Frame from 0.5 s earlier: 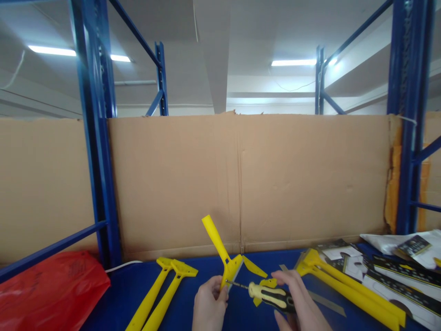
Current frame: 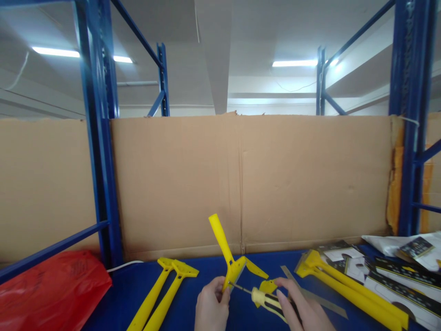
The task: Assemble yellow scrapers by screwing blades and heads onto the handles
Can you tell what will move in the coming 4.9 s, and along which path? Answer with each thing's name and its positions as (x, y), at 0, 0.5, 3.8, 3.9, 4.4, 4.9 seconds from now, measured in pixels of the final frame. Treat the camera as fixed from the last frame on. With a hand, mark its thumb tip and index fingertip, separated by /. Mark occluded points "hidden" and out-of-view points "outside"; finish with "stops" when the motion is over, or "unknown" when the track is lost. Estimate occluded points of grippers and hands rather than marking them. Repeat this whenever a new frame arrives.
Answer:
right hand: (280, 292)/(271, 282) (282, 300)/(274, 275) (281, 296)/(276, 271) (283, 287)/(276, 272) (284, 287)/(276, 276) (283, 290)/(275, 277)

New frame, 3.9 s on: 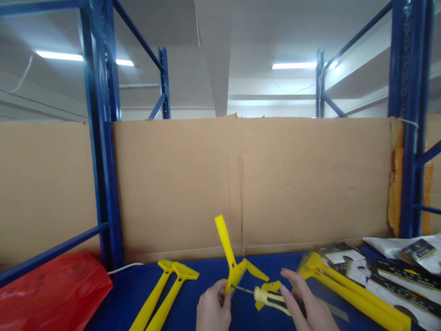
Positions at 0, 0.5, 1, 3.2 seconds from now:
yellow scraper with blade: (231, 259) (232, 259) (231, 259) (213, 250)
yellow and black screwdriver: (271, 299) (272, 298) (271, 296) (267, 307)
left hand: (227, 290)/(232, 290) (228, 290)/(233, 293) (227, 289)/(232, 289) (220, 269)/(214, 271)
right hand: (284, 290)/(277, 274) (285, 289)/(277, 279) (284, 293)/(276, 280) (287, 319)/(265, 301)

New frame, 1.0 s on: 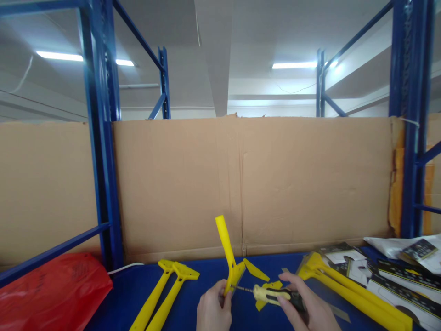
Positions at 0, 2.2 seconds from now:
yellow scraper with blade: (231, 259) (213, 250)
yellow and black screwdriver: (271, 296) (268, 308)
left hand: (228, 289)/(233, 289) (220, 269)/(214, 271)
right hand: (284, 293)/(276, 280) (288, 319)/(266, 301)

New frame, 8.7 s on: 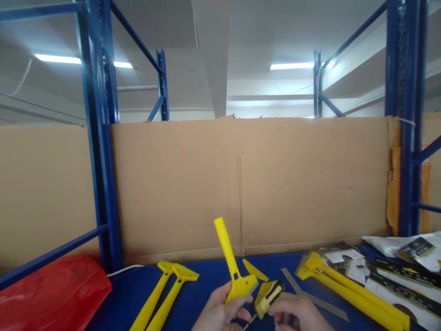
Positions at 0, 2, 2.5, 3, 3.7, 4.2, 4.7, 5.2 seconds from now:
yellow scraper with blade: (233, 267) hidden (258, 289) (241, 278) (223, 267) (214, 266) (221, 267) (219, 268)
yellow and black screwdriver: (267, 301) (267, 301) (267, 301) (267, 301) (276, 315) (280, 286) (277, 289) (271, 290)
small metal screw: (276, 325) (272, 315) hidden hidden (238, 281) (226, 278) (235, 283) (232, 282)
right hand: (283, 330)/(268, 330) (276, 318)/(273, 321) (282, 319)/(274, 306) (275, 296)/(269, 299) (295, 323)/(277, 309) (281, 281)/(281, 286) (280, 288)/(279, 290) (283, 296)/(277, 287)

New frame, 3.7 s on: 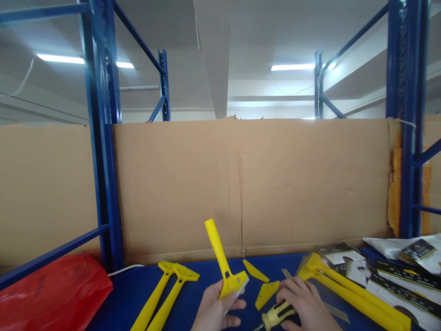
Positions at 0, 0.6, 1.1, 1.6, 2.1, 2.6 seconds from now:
yellow scraper with blade: (224, 267) (215, 266) (222, 267) stops
yellow and black screwdriver: (277, 315) (281, 287) (279, 290) (273, 290) stops
small metal screw: (239, 281) (227, 278) (236, 283) stops
left hand: (244, 287)/(240, 283) (230, 287)/(229, 279) (241, 291)/(236, 284) (236, 292)/(233, 283) (234, 295)/(234, 284) (232, 295)/(233, 283)
right hand: (296, 324)/(278, 310) (282, 282)/(282, 286) (282, 289)/(280, 291) (285, 297)/(278, 287) (286, 295)/(284, 285) (289, 291)/(284, 271)

